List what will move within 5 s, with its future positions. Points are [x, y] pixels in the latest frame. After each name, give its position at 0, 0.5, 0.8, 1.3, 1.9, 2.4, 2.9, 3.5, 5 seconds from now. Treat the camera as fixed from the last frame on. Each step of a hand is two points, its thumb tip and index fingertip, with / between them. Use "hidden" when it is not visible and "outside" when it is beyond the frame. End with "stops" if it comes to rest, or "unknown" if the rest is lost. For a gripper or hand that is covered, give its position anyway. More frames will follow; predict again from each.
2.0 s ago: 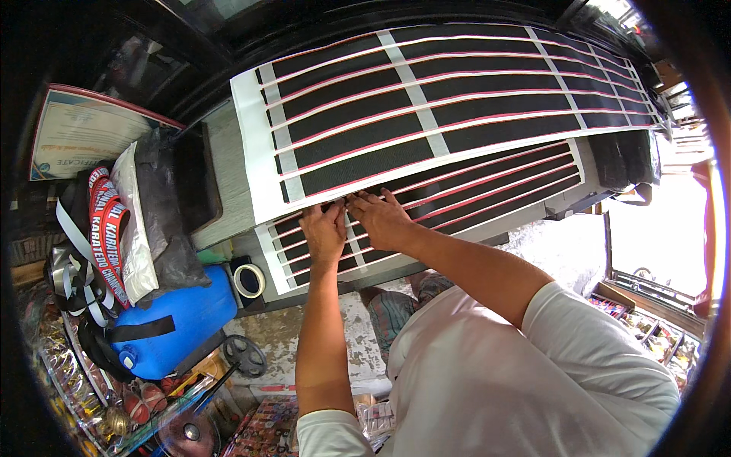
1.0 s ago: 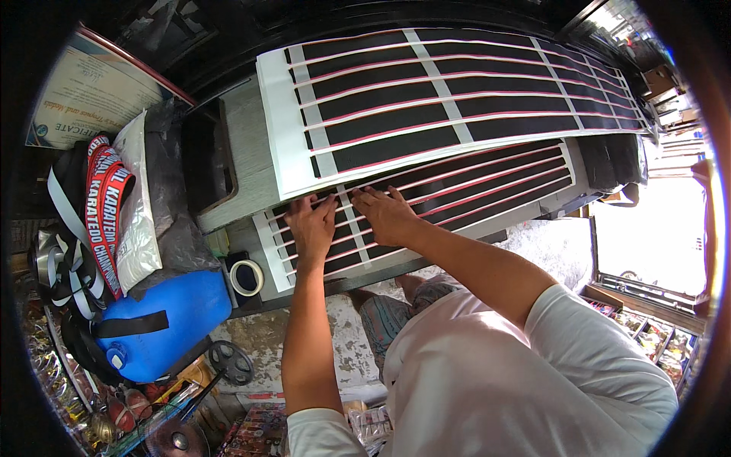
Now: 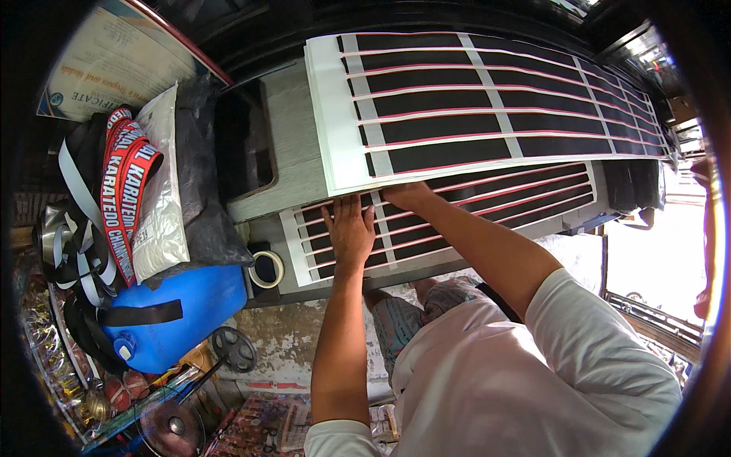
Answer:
left hand: [371, 207]/[354, 186] [380, 213]/[365, 189] [377, 212]/[364, 189] [378, 212]/[360, 191] [377, 212]/[359, 190] [377, 212]/[363, 188] [375, 201]/[373, 186] [364, 188]/[356, 180] [280, 219]/[283, 220]
right hand: [381, 187]/[378, 178] [397, 205]/[389, 186] [394, 209]/[387, 186] [396, 206]/[393, 181] [395, 207]/[390, 182] [397, 208]/[391, 183] [402, 211]/[391, 184] [407, 214]/[389, 182] [386, 188]/[381, 178]

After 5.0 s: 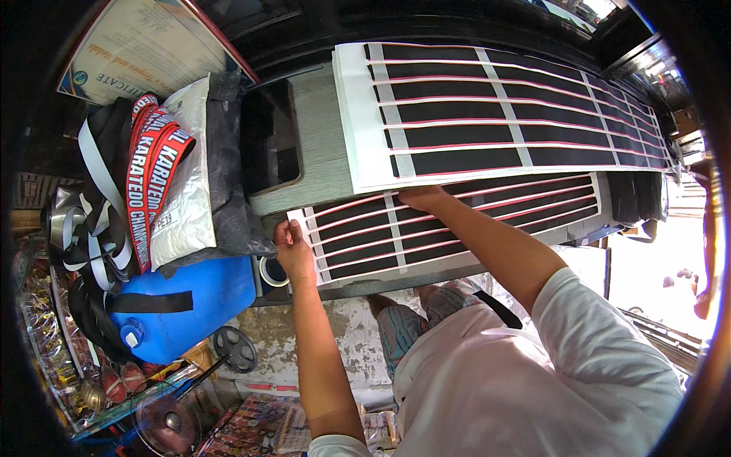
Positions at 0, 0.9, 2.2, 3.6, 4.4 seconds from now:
left hand: [293, 221]/[295, 222] [314, 232]/[305, 219] [370, 263]/[364, 268] [380, 264]/[369, 266] [373, 274]/[355, 273]
right hand: [397, 195]/[391, 185] [401, 210]/[392, 192] [462, 273]/[454, 253] [417, 269]/[411, 260] [418, 270]/[411, 260]

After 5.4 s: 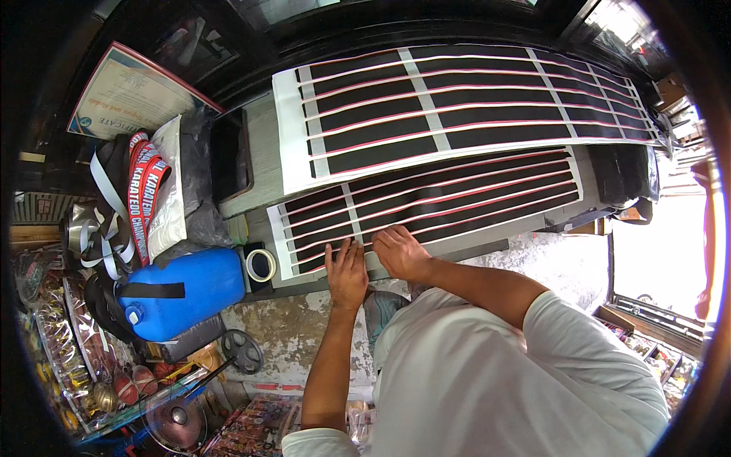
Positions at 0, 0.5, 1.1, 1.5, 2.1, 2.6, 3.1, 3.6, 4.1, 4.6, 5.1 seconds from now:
left hand: [361, 259]/[361, 246] [363, 272]/[358, 256] [371, 269]/[367, 253] [349, 279]/[334, 260] [349, 256]/[329, 242] [360, 256]/[337, 243] stops
right hand: [382, 256]/[378, 246] [445, 256]/[444, 252] [455, 288]/[452, 287] [460, 300]/[460, 297] [555, 221]/[556, 220] [560, 191]/[568, 184] [559, 188]/[564, 184] stops

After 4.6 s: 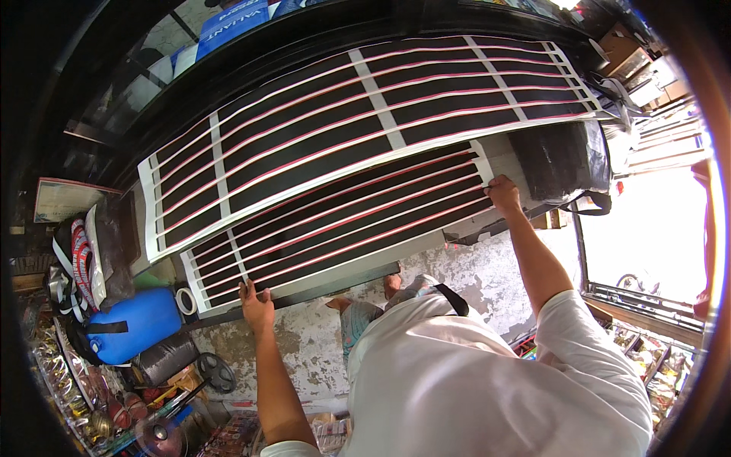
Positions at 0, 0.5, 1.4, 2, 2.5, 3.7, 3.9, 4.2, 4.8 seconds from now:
left hand: [266, 290]/[248, 280] [266, 288]/[248, 278] [271, 297]/[255, 286] [270, 297]/[256, 288] [269, 297]/[255, 287] [331, 291]/[309, 272] [331, 292]/[309, 272] [330, 291]/[309, 273] [264, 278]/[244, 268]
right hand: [483, 190]/[490, 184] [485, 188]/[492, 183] [488, 197]/[494, 194] [492, 196]/[496, 198] [495, 198]/[497, 199] [495, 197]/[498, 197] [495, 197]/[497, 197] [496, 198]/[496, 197] [476, 179]/[486, 169]

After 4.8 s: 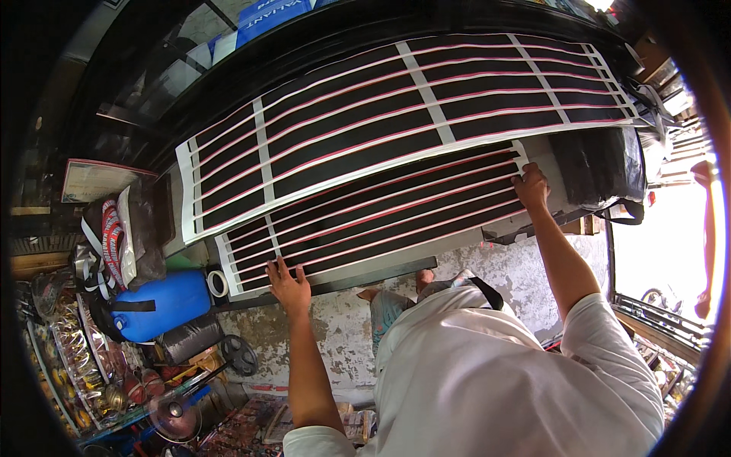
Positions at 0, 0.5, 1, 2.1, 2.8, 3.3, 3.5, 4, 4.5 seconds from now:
left hand: [299, 266]/[279, 255] [295, 263]/[278, 252] [294, 264]/[278, 253] [294, 265]/[277, 254] [293, 265]/[277, 253] [293, 265]/[277, 253] [293, 264]/[277, 253] [321, 262]/[301, 248] [349, 259]/[330, 242]
right hand: [514, 178]/[525, 169] [519, 178]/[524, 173] [524, 172]/[525, 171] [524, 180]/[524, 177] [525, 177]/[524, 174] [524, 177]/[524, 174] [525, 176]/[524, 174] [530, 178]/[536, 167] [528, 186]/[532, 175]

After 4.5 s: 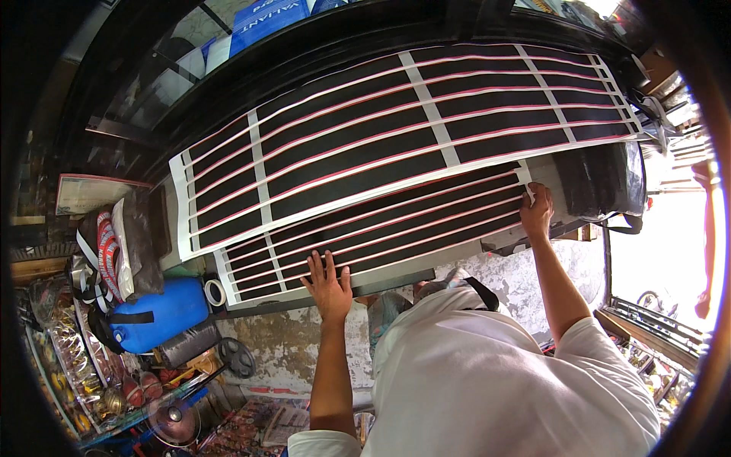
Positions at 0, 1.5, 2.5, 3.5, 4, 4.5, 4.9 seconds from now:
left hand: [346, 268]/[327, 252] [294, 262]/[279, 250] [288, 251]/[271, 241] [284, 253]/[269, 246] [285, 240]/[275, 232] [284, 240]/[278, 234] [284, 241]/[280, 237]
right hand: [527, 195]/[531, 184] [518, 173]/[525, 174] [516, 163]/[522, 162] [507, 157]/[518, 147] stops

